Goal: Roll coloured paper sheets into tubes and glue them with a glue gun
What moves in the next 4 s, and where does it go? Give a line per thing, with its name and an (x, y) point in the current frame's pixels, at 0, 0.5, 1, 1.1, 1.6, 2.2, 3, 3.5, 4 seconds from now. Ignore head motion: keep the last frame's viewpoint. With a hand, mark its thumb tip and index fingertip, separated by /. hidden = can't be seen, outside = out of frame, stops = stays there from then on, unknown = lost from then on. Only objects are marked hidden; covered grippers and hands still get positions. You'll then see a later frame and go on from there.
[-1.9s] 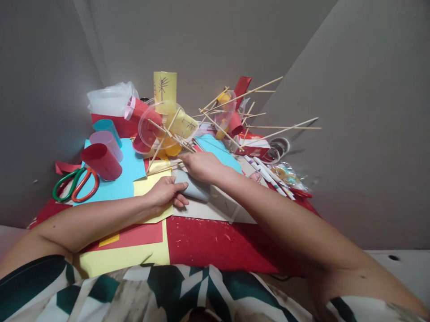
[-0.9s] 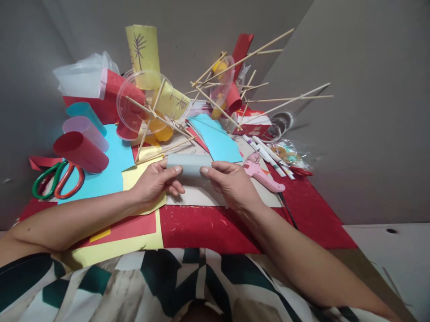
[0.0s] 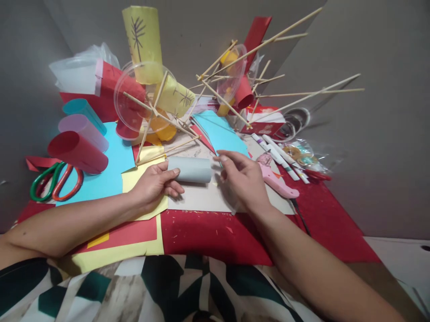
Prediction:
grey paper sheet: (190, 170) (191, 171) (191, 171) (192, 171) (197, 169) (200, 169) (194, 169) (193, 169) (196, 170)
pink glue gun: (275, 178) (275, 178) (275, 178) (275, 178) (275, 178) (275, 178) (275, 178) (268, 170) (313, 169)
left hand: (182, 172)/(183, 171) (181, 173)/(182, 172) (183, 172)/(184, 170) (184, 172)/(185, 170) (191, 174)/(192, 170) (191, 170)/(185, 172) (193, 174)/(191, 175) (189, 176)/(191, 175) (194, 178)/(194, 177)
right hand: (217, 158)/(214, 157) (214, 161)/(210, 160) (197, 175)/(206, 180) (198, 175)/(209, 183) (204, 174)/(211, 182) (208, 176)/(208, 178) (219, 178)/(218, 181) (272, 180)/(275, 163) (301, 185)/(320, 149)

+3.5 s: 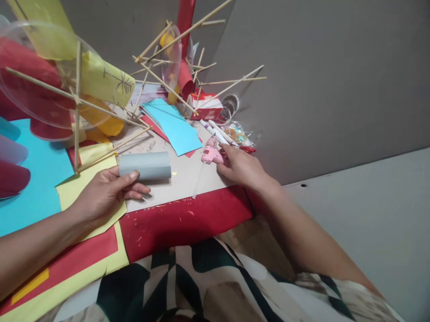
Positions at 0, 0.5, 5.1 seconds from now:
grey paper sheet: (144, 166) (147, 168) (194, 133)
red paper tube: (12, 179) (12, 179) (143, 170)
pink glue gun: (214, 154) (241, 148) (226, 156)
left hand: (141, 175)/(144, 174) (145, 176)/(147, 175) (122, 171)/(125, 179)
right hand: (217, 162)/(218, 147) (235, 163)/(243, 131) (192, 172)/(193, 170)

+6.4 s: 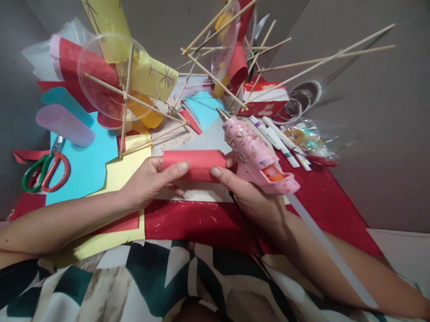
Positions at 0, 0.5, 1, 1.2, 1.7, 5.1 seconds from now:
red paper tube: (194, 166) (190, 160) (195, 157) (199, 156) (210, 152) hidden
pink glue gun: (255, 156) (275, 149) (276, 151) (283, 149) (300, 141) (299, 141)
left hand: (194, 167)/(197, 172) (193, 166)/(196, 161) (197, 165)/(203, 162) (199, 174)/(199, 166) (188, 160)/(185, 159) (41, 148)/(46, 144)
right hand: (211, 167)/(227, 168) (225, 158)/(228, 162) (224, 161)/(228, 162) (227, 159)/(232, 162) (241, 149)/(246, 154) (243, 148)/(252, 156)

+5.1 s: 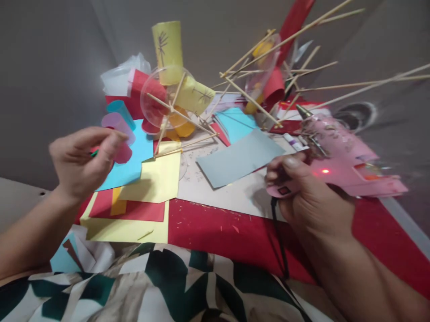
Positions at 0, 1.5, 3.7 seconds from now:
grey paper sheet: (240, 158) (241, 166) (232, 171)
pink glue gun: (343, 157) (328, 158) (299, 154)
left hand: (120, 139)/(125, 136) (233, 164)/(231, 157) (230, 176)/(219, 183)
right hand: (281, 158)/(289, 167) (267, 163)/(271, 167) (261, 157)/(262, 177)

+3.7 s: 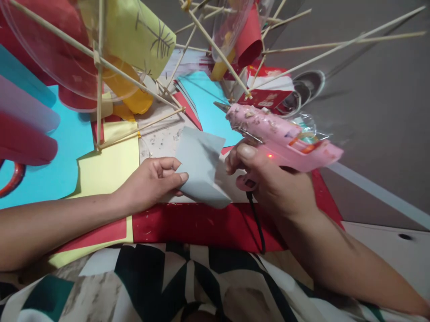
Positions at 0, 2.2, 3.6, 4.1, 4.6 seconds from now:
grey paper sheet: (201, 167) (173, 192) (228, 73) (173, 77) (93, 81)
pink glue gun: (279, 139) hidden (353, 125) (335, 127) hidden
left hand: (200, 177)/(186, 181) (192, 171)/(180, 155) (230, 189)/(211, 182) (211, 156)/(208, 165) (177, 138)/(187, 167)

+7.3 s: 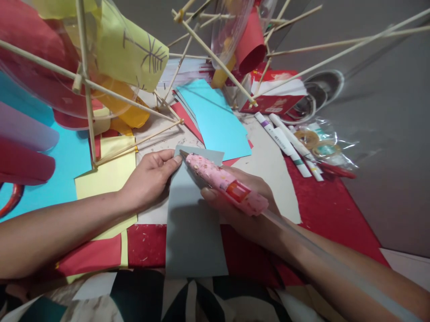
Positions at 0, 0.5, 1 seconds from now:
right hand: (199, 189)/(200, 194) (201, 187)/(209, 198) (198, 186)/(200, 190)

